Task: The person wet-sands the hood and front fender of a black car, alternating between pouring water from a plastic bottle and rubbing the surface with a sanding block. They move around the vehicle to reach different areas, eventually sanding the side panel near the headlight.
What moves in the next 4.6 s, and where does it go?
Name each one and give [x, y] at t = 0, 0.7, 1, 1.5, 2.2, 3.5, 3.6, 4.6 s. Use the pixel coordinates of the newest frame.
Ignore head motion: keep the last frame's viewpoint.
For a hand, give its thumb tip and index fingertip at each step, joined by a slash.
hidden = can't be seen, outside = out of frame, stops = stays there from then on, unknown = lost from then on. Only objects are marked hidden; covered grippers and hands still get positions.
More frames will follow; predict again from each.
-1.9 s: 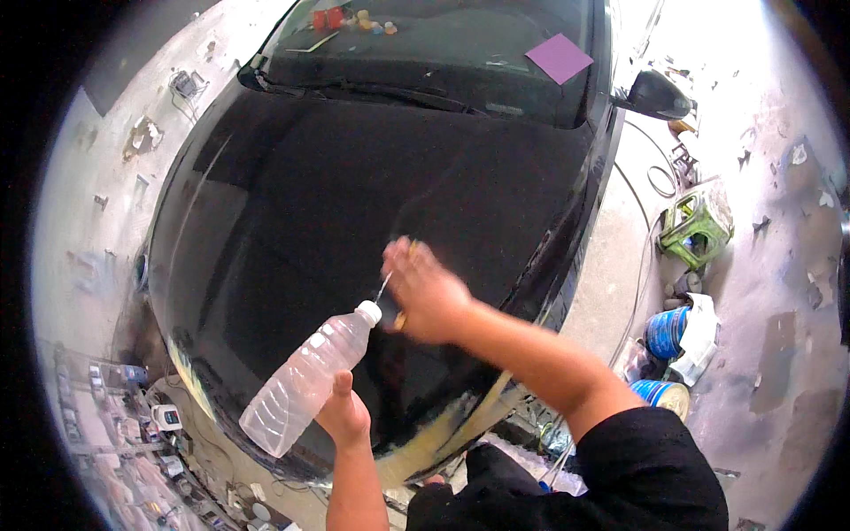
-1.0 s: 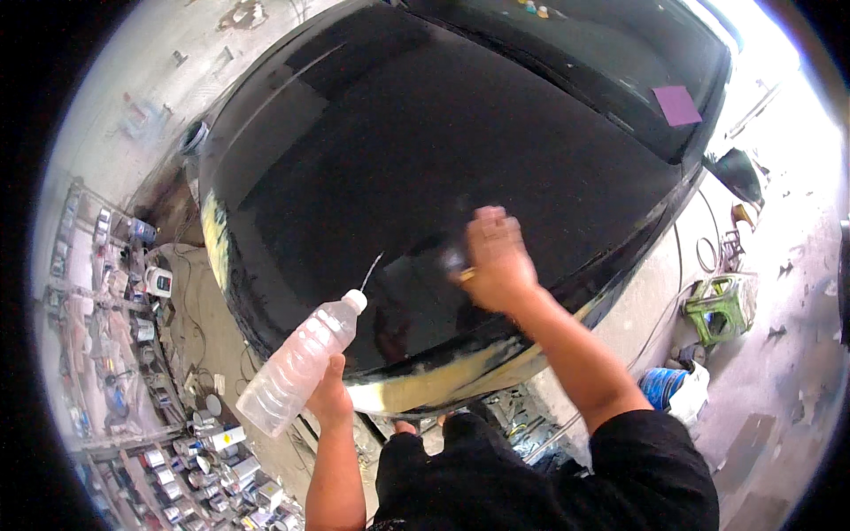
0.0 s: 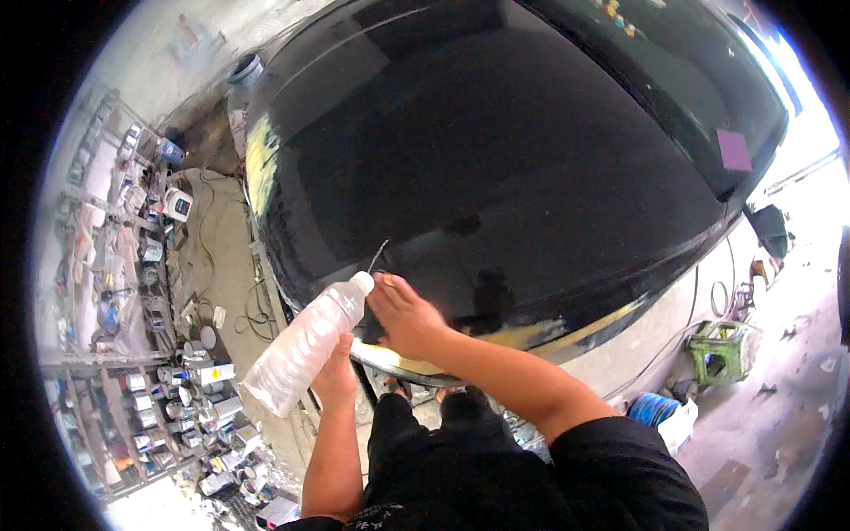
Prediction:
clear plastic water bottle: [307, 345] [271, 376] [239, 369] [275, 350] [556, 406] [574, 420] [576, 419] [729, 321]
yellow and black sanding block: [376, 332] [314, 306] [321, 338] [573, 345] [587, 396] [596, 409] [597, 407] [734, 320]
left hand: [344, 336]/[319, 316] [302, 374]/[280, 355] [259, 367]/[247, 352] [314, 357]/[289, 328] [534, 377]/[572, 366] [467, 356]/[494, 325] [455, 359]/[482, 329] [703, 226]/[715, 201]
right hand: [381, 338]/[373, 294] [321, 324]/[309, 295] [333, 348]/[319, 310] [555, 355]/[584, 329] [569, 406]/[565, 376] [584, 425]/[583, 388] [585, 423]/[584, 385] [737, 329]/[724, 304]

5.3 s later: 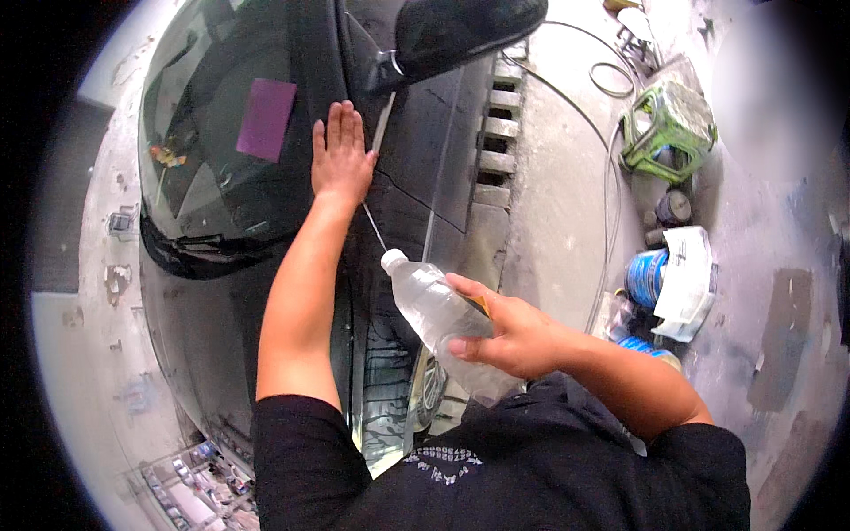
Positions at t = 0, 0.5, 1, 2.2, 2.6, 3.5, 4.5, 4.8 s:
clear plastic water bottle: [449, 325] [463, 363] [478, 357] [474, 386] [470, 382] [407, 403] [415, 363] [403, 394]
yellow and black sanding block: [475, 304] [473, 339] [481, 331] [466, 363] [478, 358] [395, 387] [387, 348] [381, 382]
left hand: [372, 156]/[353, 116] [380, 295]/[363, 249] [402, 292]/[400, 253] [406, 409]/[407, 381] [408, 286]/[392, 249] [370, 443]/[379, 460] [398, 398]/[416, 402] [366, 467]/[377, 476]
right hand: [453, 349]/[454, 279] [459, 380]/[456, 321] [479, 371]/[475, 316] [470, 397]/[460, 347] [481, 400]/[464, 341] [425, 412]/[380, 378] [430, 356]/[382, 359] [420, 390]/[378, 387]

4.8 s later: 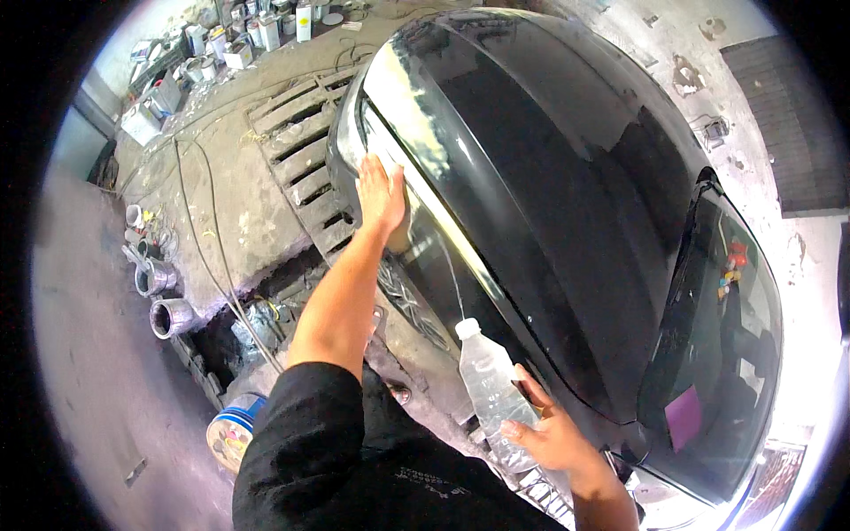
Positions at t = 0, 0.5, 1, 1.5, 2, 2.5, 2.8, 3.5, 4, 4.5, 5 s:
clear plastic water bottle: [499, 396] [484, 343] [463, 315] [484, 301] [565, 359] [584, 478] [584, 505] [602, 484] [601, 459] [593, 435] [597, 441]
yellow and black sanding block: [530, 397] [519, 350] [494, 318] [518, 305] [608, 371] [606, 486] [605, 512] [616, 504] [617, 482] [614, 456] [623, 461]
left hand: [403, 174]/[374, 162] [407, 146]/[384, 134] [403, 182]/[379, 157] [421, 116]/[399, 91] [527, 297]/[515, 240] [546, 387]/[556, 337] [558, 452]/[587, 418] [628, 387]/[651, 352] [643, 359]/[659, 324] [560, 166]/[546, 125] [606, 332]/[617, 282]
right hand: [502, 430]/[518, 370] [490, 383]/[508, 321] [470, 354]/[484, 289] [490, 339]/[507, 276] [571, 386]/[585, 341] [582, 494]/[603, 458] [586, 522]/[600, 491] [599, 501]/[616, 471] [602, 480]/[616, 451] [592, 461]/[611, 420] [599, 464]/[615, 427]

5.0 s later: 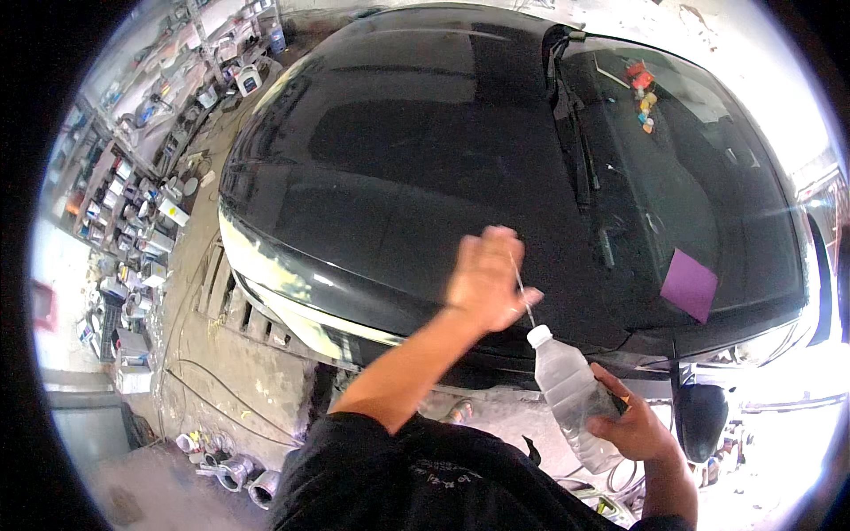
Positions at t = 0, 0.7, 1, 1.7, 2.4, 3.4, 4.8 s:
clear plastic water bottle: [575, 400] [582, 385] [551, 386] [467, 358] [415, 343] [260, 262] [486, 301]
yellow and black sanding block: [616, 400] [624, 386] [596, 385] [512, 351] [448, 326] [274, 249] [530, 302]
left hand: [528, 289]/[505, 237] [568, 302]/[557, 249] [341, 185]/[307, 170] [313, 217]/[281, 203] [278, 223]/[247, 226] [241, 175]/[231, 177] [491, 212]/[487, 170]
right hand: [584, 424]/[592, 370] [591, 410]/[600, 358] [561, 412]/[567, 358] [478, 385]/[487, 322] [428, 369]/[428, 303] [250, 277]/[283, 237] [475, 323]/[517, 274]

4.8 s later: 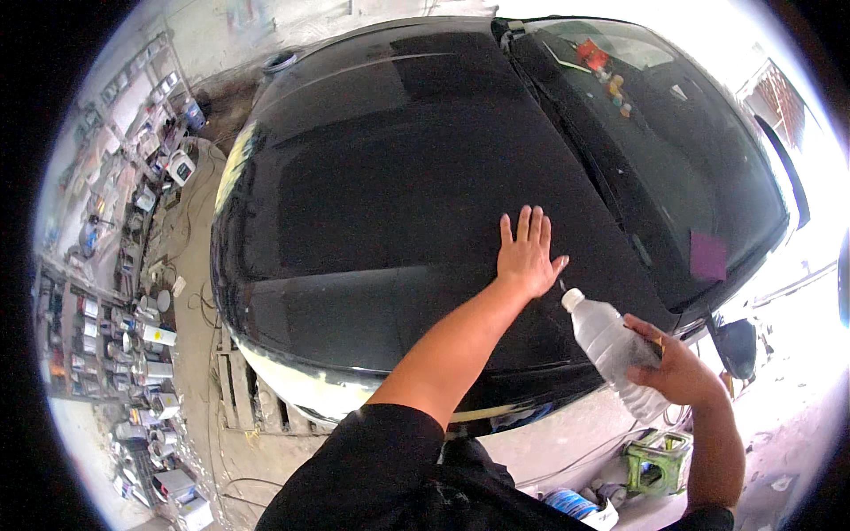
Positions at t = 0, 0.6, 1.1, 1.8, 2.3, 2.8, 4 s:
clear plastic water bottle: [616, 354] [551, 325] [657, 311] [631, 242] [616, 216] [609, 188] [608, 205]
yellow and black sanding block: [651, 345] [573, 309] [670, 300] [637, 226] [618, 198] [607, 166] [608, 191]
left hand: [559, 261]/[539, 218] [308, 239]/[282, 225] [615, 240]/[610, 204] [574, 209]/[574, 171] [456, 115]/[428, 109] [515, 100]/[492, 86] [398, 122]/[371, 119]
right hand: [622, 377]/[626, 322] [565, 344]/[565, 289] [662, 327]/[666, 284] [640, 254]/[635, 214] [629, 226]/[622, 194] [613, 191]/[608, 164] [612, 213]/[600, 181]

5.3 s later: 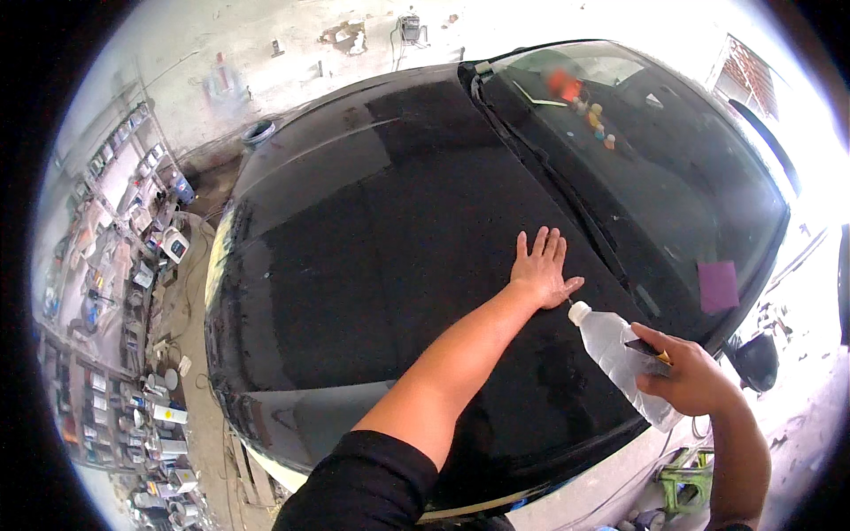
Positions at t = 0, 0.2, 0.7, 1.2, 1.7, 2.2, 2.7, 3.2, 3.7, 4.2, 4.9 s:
clear plastic water bottle: [626, 364] [626, 366] [628, 365] [626, 361] [625, 373] [667, 429] [605, 430] [609, 425] [516, 421] [408, 415] [268, 483]
yellow and black sanding block: [648, 350] [648, 356] [648, 363] [644, 361] [642, 374] [692, 428] [631, 427] [637, 415] [546, 407] [425, 401] [273, 479]
left hand: [576, 275]/[554, 232] [471, 219]/[443, 208] [404, 248]/[385, 229] [407, 198]/[380, 192] [399, 216]/[375, 204] [615, 319]/[598, 273] [294, 302]/[268, 300] [514, 318]/[483, 274] [242, 357]/[223, 367] [286, 333]/[254, 331] [259, 405]/[238, 393]
right hand: [639, 386]/[637, 326] [643, 388]/[640, 330] [643, 387]/[638, 335] [642, 385]/[636, 332] [641, 398]/[635, 343] [681, 455]/[686, 400] [628, 455]/[620, 395] [629, 450]/[621, 387] [550, 444]/[523, 381] [429, 439]/[406, 376] [272, 505]/[272, 454]

